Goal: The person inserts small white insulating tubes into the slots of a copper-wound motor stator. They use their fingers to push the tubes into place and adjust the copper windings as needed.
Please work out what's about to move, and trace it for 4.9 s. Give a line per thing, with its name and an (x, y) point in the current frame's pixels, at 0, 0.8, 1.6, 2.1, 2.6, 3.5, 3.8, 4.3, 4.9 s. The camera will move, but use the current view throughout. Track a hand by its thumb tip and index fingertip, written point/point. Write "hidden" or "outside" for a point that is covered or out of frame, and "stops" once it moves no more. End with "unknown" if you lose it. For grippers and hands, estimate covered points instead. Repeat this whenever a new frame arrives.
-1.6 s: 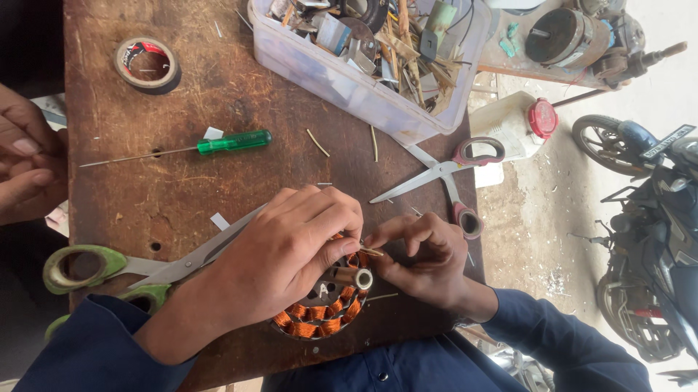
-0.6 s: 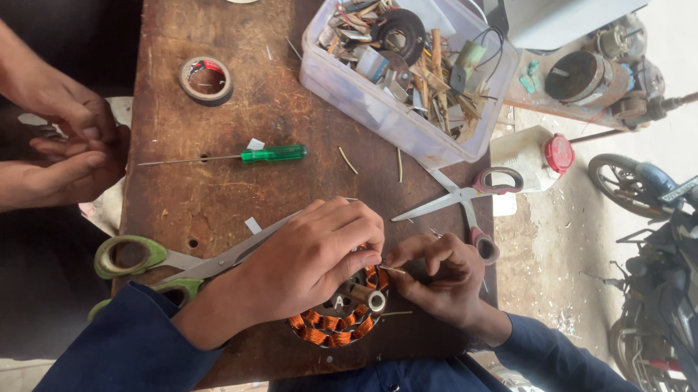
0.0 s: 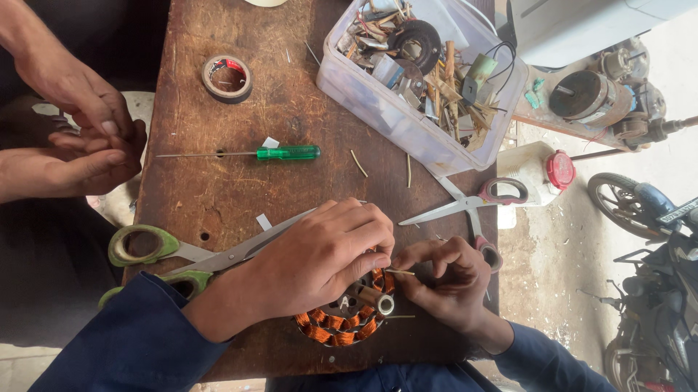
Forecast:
copper-wound motor stator: (344, 299) (344, 296) (351, 308) stops
left hand: (385, 265)/(377, 254) (386, 258)/(376, 248) (397, 270)/(387, 261) (402, 279)/(394, 267) (401, 277)/(391, 268) (400, 271)/(390, 259) (401, 273)/(393, 259) (398, 272)/(390, 258) (386, 279)/(382, 264)
right hand: (406, 277)/(439, 271) (401, 272)/(435, 271) (397, 285)/(430, 276) (402, 285)/(429, 283) (404, 286)/(413, 267) (398, 279)/(406, 269) (398, 282)/(409, 272) (391, 286)/(407, 276) (387, 285)/(402, 278)

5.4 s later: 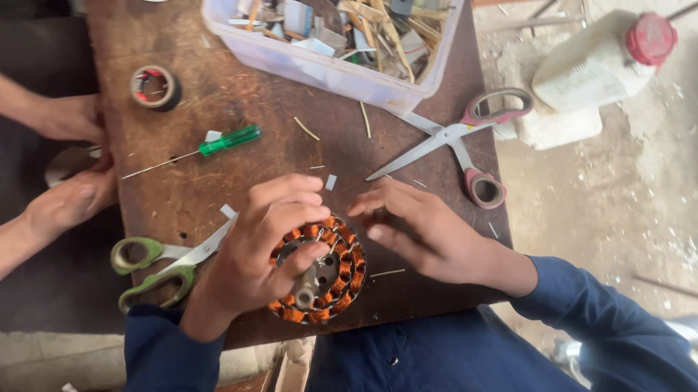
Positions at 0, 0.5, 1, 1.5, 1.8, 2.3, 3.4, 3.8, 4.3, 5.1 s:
copper-wound motor stator: (315, 270) (304, 259) (301, 256) (301, 256) (301, 256) (290, 257) (289, 268) (289, 271) (288, 264) (291, 261)
left hand: (327, 237)/(320, 204) (233, 217)/(249, 171) (216, 319)/(203, 292) (241, 299)/(226, 288) (239, 281)/(221, 271) (208, 278)/(186, 271) (164, 301)/(121, 310) (230, 300)/(212, 285) (314, 240)/(305, 215) (304, 239)/(314, 226)
right hand: (369, 235)/(355, 214) (346, 285)/(320, 210) (387, 236)/(405, 230) (445, 270)/(472, 267) (389, 249)/(398, 227) (314, 241)/(311, 226) (308, 244)/(299, 240) (311, 239)/(301, 232) (296, 244)/(286, 240) (326, 248)/(294, 272)

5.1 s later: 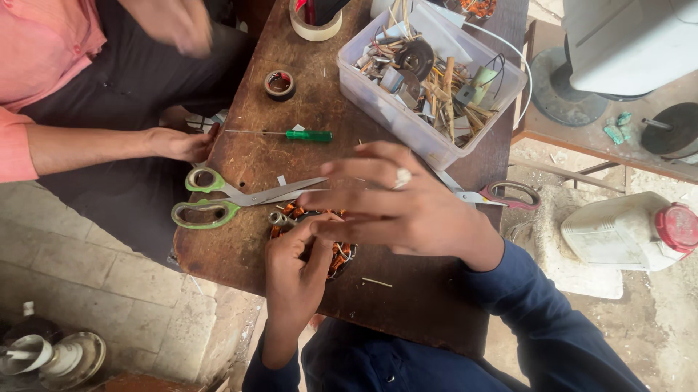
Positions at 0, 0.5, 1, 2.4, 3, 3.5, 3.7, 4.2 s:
left hand: (331, 227)/(341, 223) (328, 227)/(338, 220) (328, 225)/(338, 223) (324, 226)/(334, 225) (331, 228)/(342, 216) (339, 237)/(345, 227) (342, 241)/(348, 234) (346, 245)/(353, 242)
right hand: (349, 227)/(322, 230) (356, 223)/(331, 217) (353, 207)/(339, 198) (358, 214)/(336, 208) (363, 241)/(344, 226) (349, 244)/(341, 239) (351, 245)/(343, 241) (351, 244)/(352, 239)

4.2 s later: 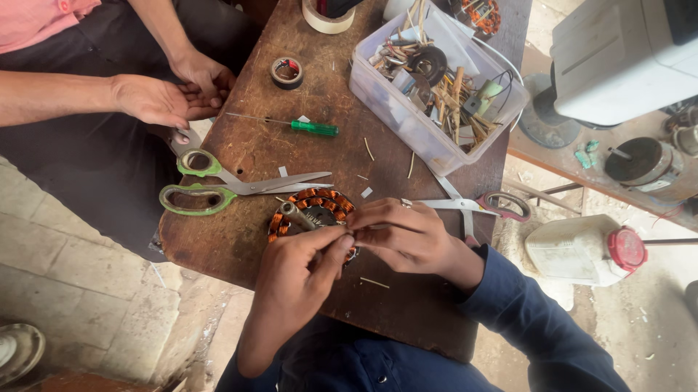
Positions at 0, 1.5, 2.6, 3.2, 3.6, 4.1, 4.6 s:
copper-wound motor stator: (314, 230) (329, 233) (325, 235) (324, 234) (322, 235) (322, 237) (320, 240)
left hand: (349, 242)/(354, 239) (362, 265)/(364, 244) (353, 269)/(355, 247) (350, 265)/(351, 238) (342, 266)/(349, 246) (343, 276)/(351, 266) (351, 266)/(347, 276)
right hand: (356, 241)/(358, 236) (369, 247)/(383, 247) (379, 255)/(379, 251) (373, 254)/(372, 249) (360, 264)/(363, 258) (358, 271)/(359, 262) (356, 272)/(361, 268)

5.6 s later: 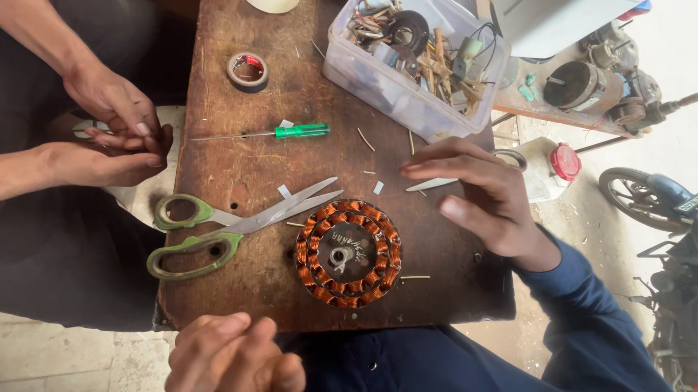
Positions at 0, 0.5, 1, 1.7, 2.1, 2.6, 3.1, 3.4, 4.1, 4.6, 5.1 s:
copper-wound motor stator: (348, 253) (348, 255) (362, 238) (356, 224) (354, 218) (357, 217) (356, 215) (356, 215) (370, 214) (355, 221) (363, 218)
left hand: (309, 338)/(281, 310) (295, 294)/(275, 288) (294, 290)/(279, 285) (301, 296)/(289, 293) (294, 299)/(282, 296) (276, 312)/(265, 309) (282, 318)/(272, 319) (286, 331)/(276, 327) (281, 308)/(273, 307) (165, 168)/(170, 140) (169, 166)/(172, 136)
right hand: (439, 210)/(410, 177) (352, 279)/(333, 253) (377, 240)/(365, 224) (374, 237)/(367, 216) (369, 231)/(363, 211) (363, 234)/(359, 213) (369, 209)/(367, 192) (370, 207)/(369, 192) (395, 195)/(393, 177) (366, 236)/(371, 211) (384, 224)/(383, 207)

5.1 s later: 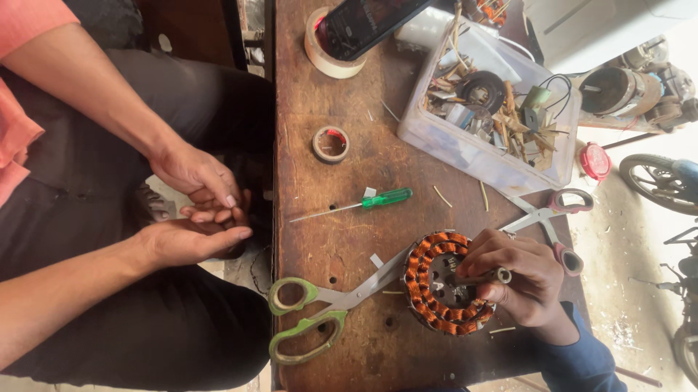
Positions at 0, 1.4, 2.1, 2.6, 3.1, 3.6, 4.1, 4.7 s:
left hand: (232, 218)/(237, 193) (230, 221)/(231, 191) (218, 216)/(223, 199) (227, 217)/(217, 195) (225, 216)/(223, 194) (230, 212)/(214, 197) (234, 212)/(216, 201) (222, 213)/(223, 195)
right hand: (481, 294)/(472, 272) (478, 295)/(469, 273) (465, 288)/(459, 274) (462, 280)/(457, 262) (463, 289)/(457, 275) (453, 288)/(456, 271) (444, 272)/(459, 263) (448, 274)/(454, 253)

